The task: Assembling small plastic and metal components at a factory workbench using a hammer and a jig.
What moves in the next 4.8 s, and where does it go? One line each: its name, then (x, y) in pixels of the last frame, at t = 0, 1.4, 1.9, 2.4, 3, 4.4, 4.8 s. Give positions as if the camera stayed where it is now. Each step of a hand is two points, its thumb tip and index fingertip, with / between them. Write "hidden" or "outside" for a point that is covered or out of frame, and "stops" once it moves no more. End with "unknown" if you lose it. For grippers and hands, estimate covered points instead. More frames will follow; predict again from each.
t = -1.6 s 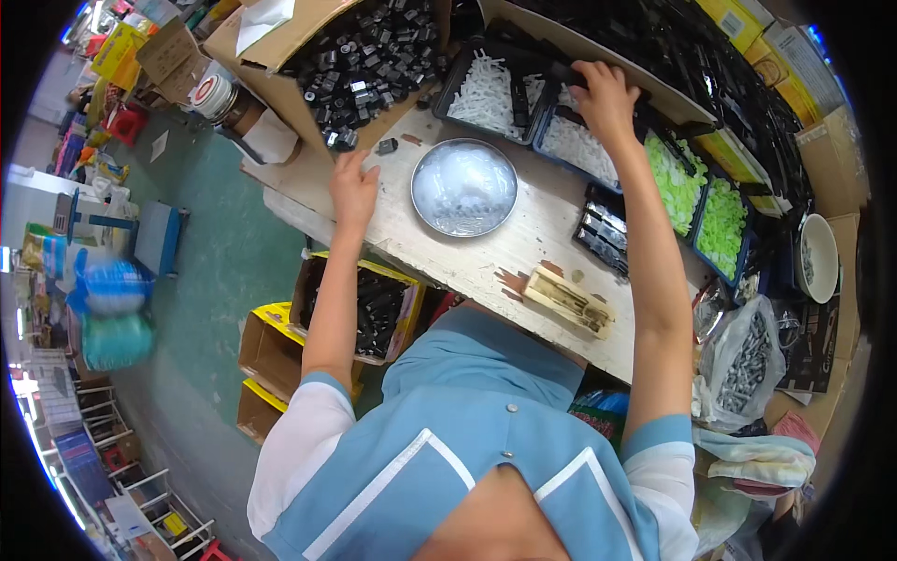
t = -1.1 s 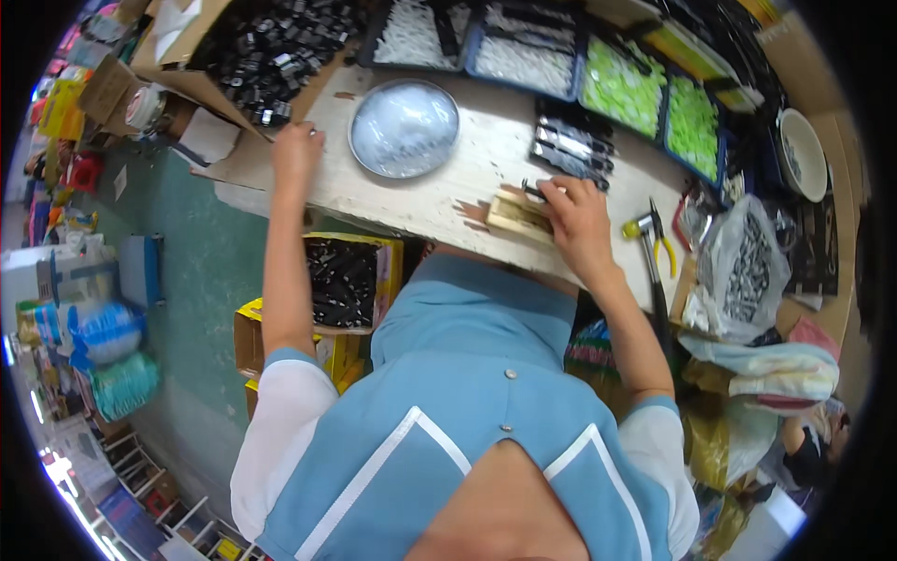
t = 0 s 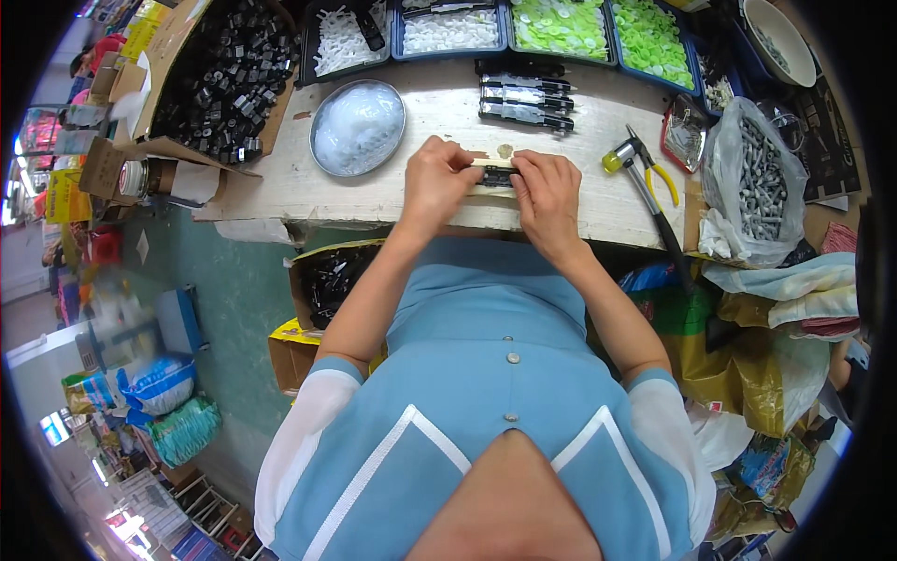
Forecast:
small white plastic gear: hidden (437, 35) (444, 75) (507, 156) (507, 163) (506, 161) (494, 174)
thin metal pin: hidden hidden (680, 126) (535, 152) (517, 159) (511, 162) hidden
left hand: (474, 168)/(468, 163) (445, 24)/(446, 20) (454, 80)/(454, 68) (509, 167)/(516, 142) (507, 174)/(508, 135) (502, 170)/(509, 153) (481, 174)/(484, 153)
right hand: (518, 180)/(520, 161) (684, 149)/(684, 143) (681, 136)/(680, 136) (546, 144)/(545, 143) (525, 158)/(526, 155) (520, 167)/(522, 161) (511, 176)/(513, 170)

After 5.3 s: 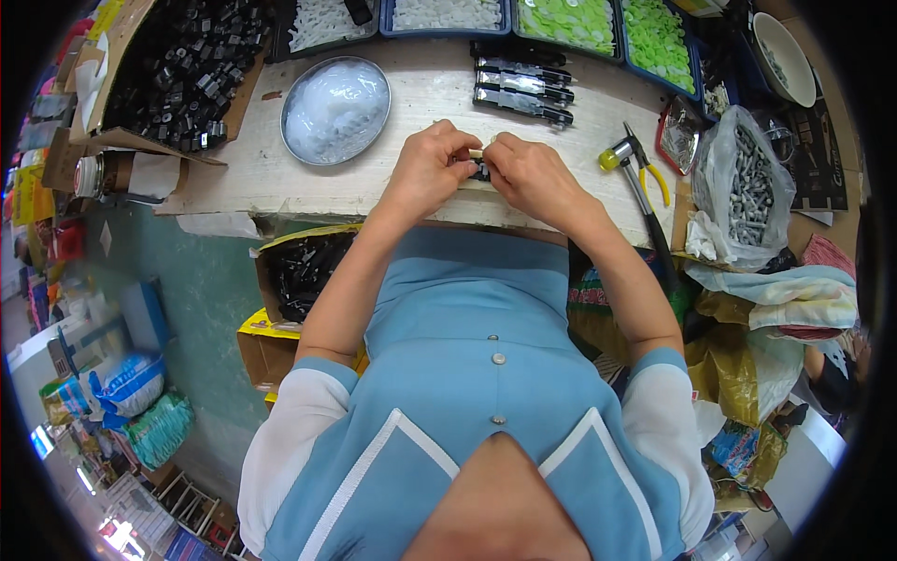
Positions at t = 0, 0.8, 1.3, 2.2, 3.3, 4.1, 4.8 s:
small white plastic gear: (478, 167) (497, 171) (497, 171) hidden hidden hidden hidden
thin metal pin: hidden (567, 150) (584, 138) (506, 153) (495, 171) hidden hidden
pale green plastic gear: hidden hidden (564, 52) (508, 158) (494, 172) (525, 171) (525, 171)
left hand: (473, 166)/(480, 147) (560, 20)/(549, 10) (555, 44)/(553, 39) (495, 167)/(505, 161) (489, 185)/(493, 161) (632, 39)/(630, 35) (610, 80)/(617, 68)
right hand: (496, 170)/(494, 161) (572, 150)/(574, 151) (595, 132)/(589, 134) (513, 153)/(509, 152) (515, 180)/(511, 171) (600, 170)/(598, 163) (624, 143)/(618, 136)

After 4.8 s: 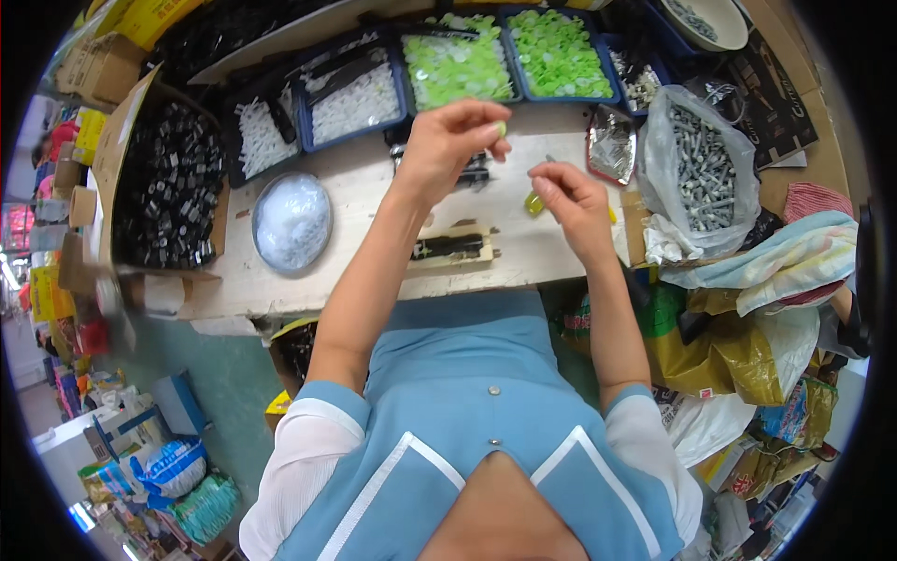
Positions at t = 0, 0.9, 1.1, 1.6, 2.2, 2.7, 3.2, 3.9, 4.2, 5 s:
bright green plastic gear: (500, 129) (419, 249) (424, 251) (421, 245) (430, 249) stops
small white plastic rod: hidden hidden hidden hidden hidden hidden hidden hidden (250, 134) (244, 178)
left hand: (498, 130)/(506, 113) (423, 247)/(422, 237) (427, 251)/(424, 236) (427, 247)/(419, 224) (430, 251)/(426, 245) (435, 250)/(433, 240) (441, 251)/(441, 242) (281, 132)/(278, 124) (257, 132)/(255, 127) (244, 187)/(246, 175)
right hand: (536, 183)/(531, 177) (424, 220)/(412, 208) (428, 224)/(417, 206) (445, 250)/(444, 238) (450, 247)/(451, 242) (514, 197)/(516, 190) (708, 161)/(710, 146) (684, 160)/(687, 151) (685, 154)/(685, 146) (722, 144)/(722, 141)

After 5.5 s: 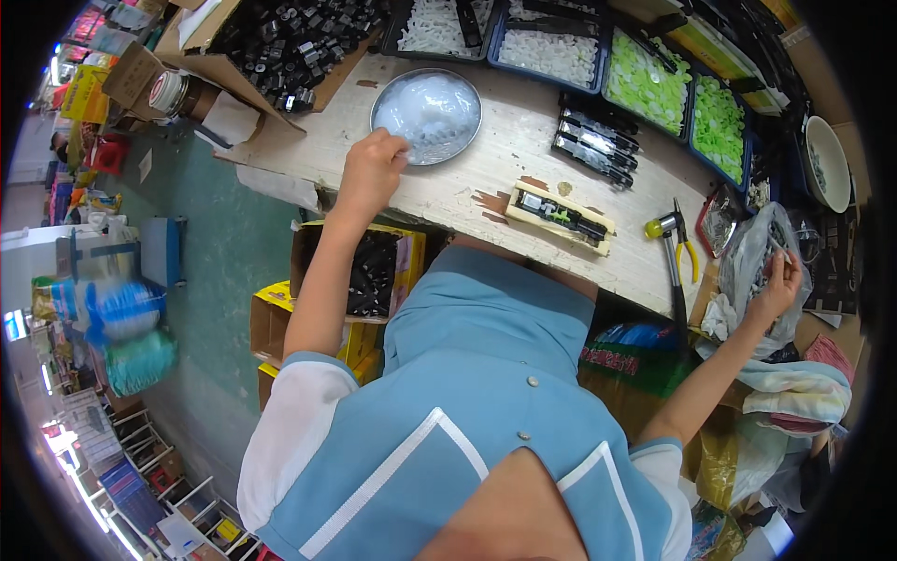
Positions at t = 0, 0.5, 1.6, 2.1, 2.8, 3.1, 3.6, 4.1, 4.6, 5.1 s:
small white plastic rod: (406, 149) (409, 133) (526, 180) (550, 197) (560, 209) (563, 215) (564, 216) hidden hidden hidden
gray cylindrical plastic part: (779, 254) (742, 237) (555, 193) (602, 219) (585, 224) (584, 224) (584, 228) (585, 223) (583, 231) (583, 231)
left hand: (401, 158)/(407, 151) (408, 139)/(410, 130) (519, 174)/(526, 172) (547, 199)/(550, 183) (556, 224)/(563, 202) (556, 225)/(560, 212) (556, 225)/(556, 225) (556, 223)/(557, 221) (552, 230)/(554, 228) (552, 231)/(557, 227)
right hand: (781, 255)/(788, 251) (739, 242)/(746, 231) (568, 210)/(573, 191) (616, 231)/(611, 221) (600, 231)/(597, 223) (597, 236)/(594, 226) (596, 231)/(606, 232) (591, 231)/(609, 232) (638, 172)/(645, 174) (774, 75)/(778, 63)

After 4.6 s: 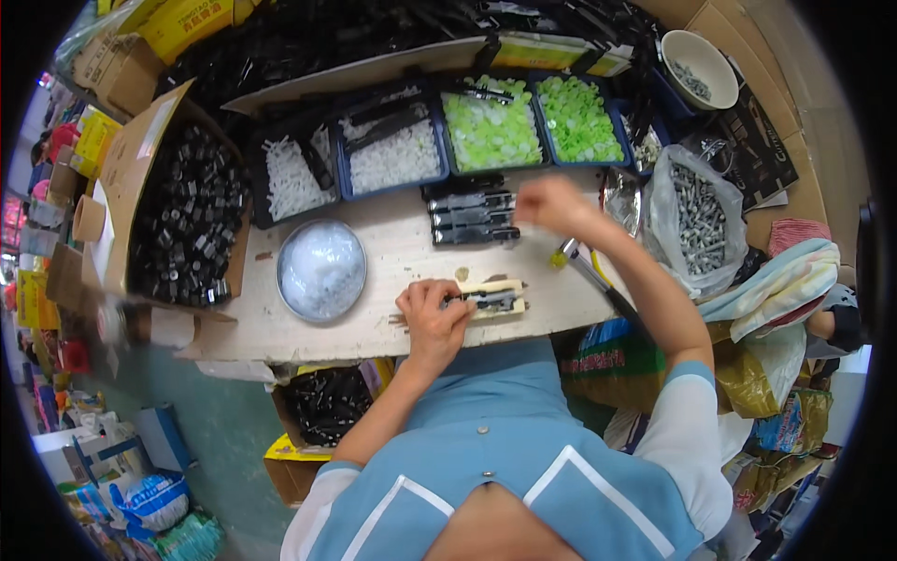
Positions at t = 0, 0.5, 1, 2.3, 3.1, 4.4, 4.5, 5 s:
black plastic casing cover: hidden (615, 27) (513, 280) (451, 301) (479, 299) (466, 299) (466, 299) (455, 298)
yellow-faced hammer with black handle: (597, 283) (597, 283) (597, 283) (597, 283) (577, 314) (535, 311) (535, 302) (513, 289)
left hand: (469, 311)/(470, 309) (470, 312)/(472, 307) (497, 308)/(481, 274) (436, 310)/(436, 278) (427, 312)/(474, 298) (438, 306)/(447, 268) (437, 306)/(447, 277) (479, 337)/(485, 314)
right hand: (522, 216)/(529, 212) (610, 30)/(608, 15) (537, 268)/(529, 240) (473, 303)/(450, 284) (554, 290)/(551, 274) (487, 290)/(494, 286) (488, 273)/(501, 271) (456, 276)/(462, 270)

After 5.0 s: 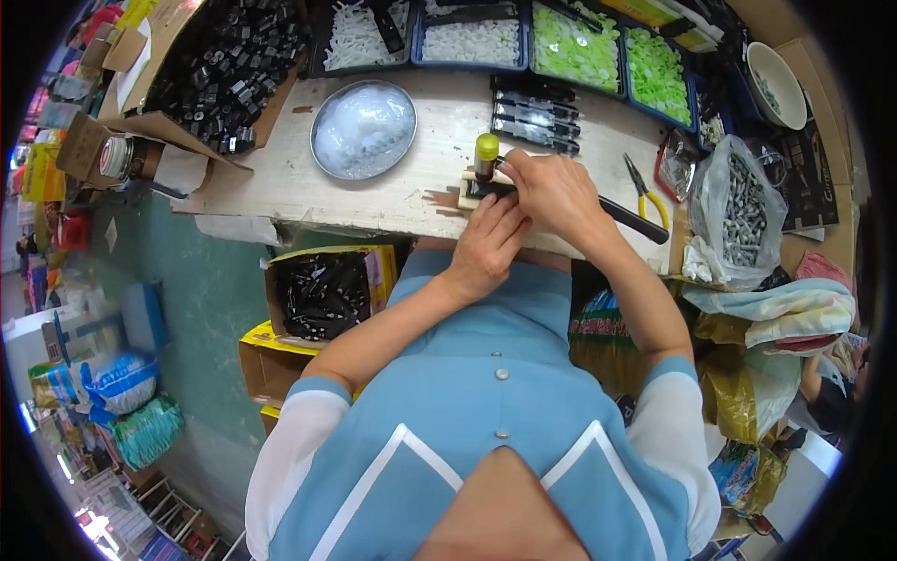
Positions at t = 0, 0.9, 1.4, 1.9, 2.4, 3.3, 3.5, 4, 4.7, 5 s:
black plastic casing cover: (502, 192) (530, 154) (538, 156) stops
yellow-faced hammer with black handle: (572, 194) (640, 225) stops
black plastic casing half: (572, 14) (572, 14) (571, 6) (549, 175) (517, 196) (510, 197) (501, 195) (501, 194) (514, 202) (514, 202)
small black and silver block: hidden hidden hidden (252, 134) (294, 160) (440, 182) (479, 191) stops
left hand: (512, 245)/(526, 221) (513, 164)/(524, 154) (350, 116)/(347, 114) (264, 138)/(253, 130) (304, 164)/(294, 150) (495, 183)/(484, 180) (482, 182)/(478, 177) (482, 181)/(479, 176) (484, 40)/(487, 30) (465, 28)/(464, 29)
right hand: (511, 168)/(517, 166) (632, 154)/(631, 134) (578, 14)/outside (567, 191)/(544, 163) (516, 218)/(485, 186) (523, 190)/(517, 183) (520, 190)/(515, 185) (523, 185)/(517, 180) (700, 187)/(703, 178) (728, 202)/(730, 198)

